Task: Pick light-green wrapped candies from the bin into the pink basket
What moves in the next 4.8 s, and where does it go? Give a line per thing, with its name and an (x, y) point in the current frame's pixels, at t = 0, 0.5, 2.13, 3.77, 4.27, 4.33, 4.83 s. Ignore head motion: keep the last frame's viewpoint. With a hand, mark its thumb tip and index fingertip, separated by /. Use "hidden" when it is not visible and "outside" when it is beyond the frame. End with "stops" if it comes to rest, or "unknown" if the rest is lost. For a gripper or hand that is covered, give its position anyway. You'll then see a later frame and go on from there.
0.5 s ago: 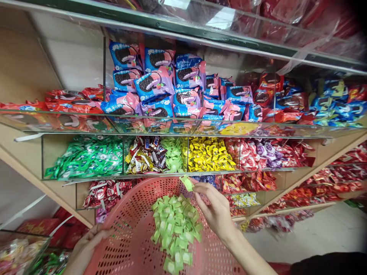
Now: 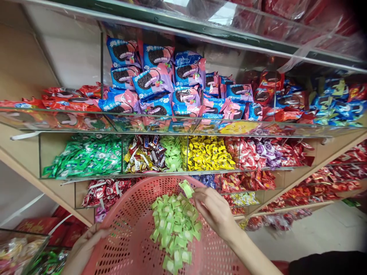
right hand: (198, 204)/(190, 200) (180, 178)/(177, 180) (185, 173)/(185, 174) (176, 168)/(173, 167) (172, 145)/(171, 147) stops

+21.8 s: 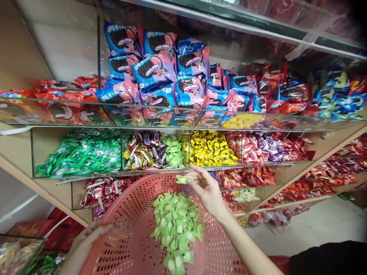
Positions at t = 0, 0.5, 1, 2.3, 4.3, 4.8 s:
right hand: (189, 180)/(189, 166) (190, 180)/(189, 167) (186, 173)/(183, 166) (188, 190)/(186, 193) (186, 190)/(185, 180) (183, 192)/(183, 175)

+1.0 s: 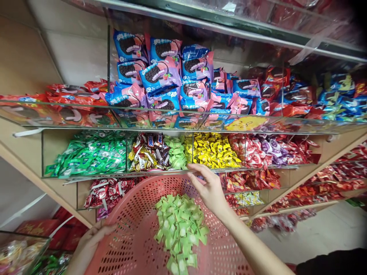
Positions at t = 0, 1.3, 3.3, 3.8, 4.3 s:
right hand: (190, 175)/(187, 168) (191, 192)/(190, 194) (190, 192)/(189, 182) (187, 193)/(187, 176) (175, 146)/(173, 148)

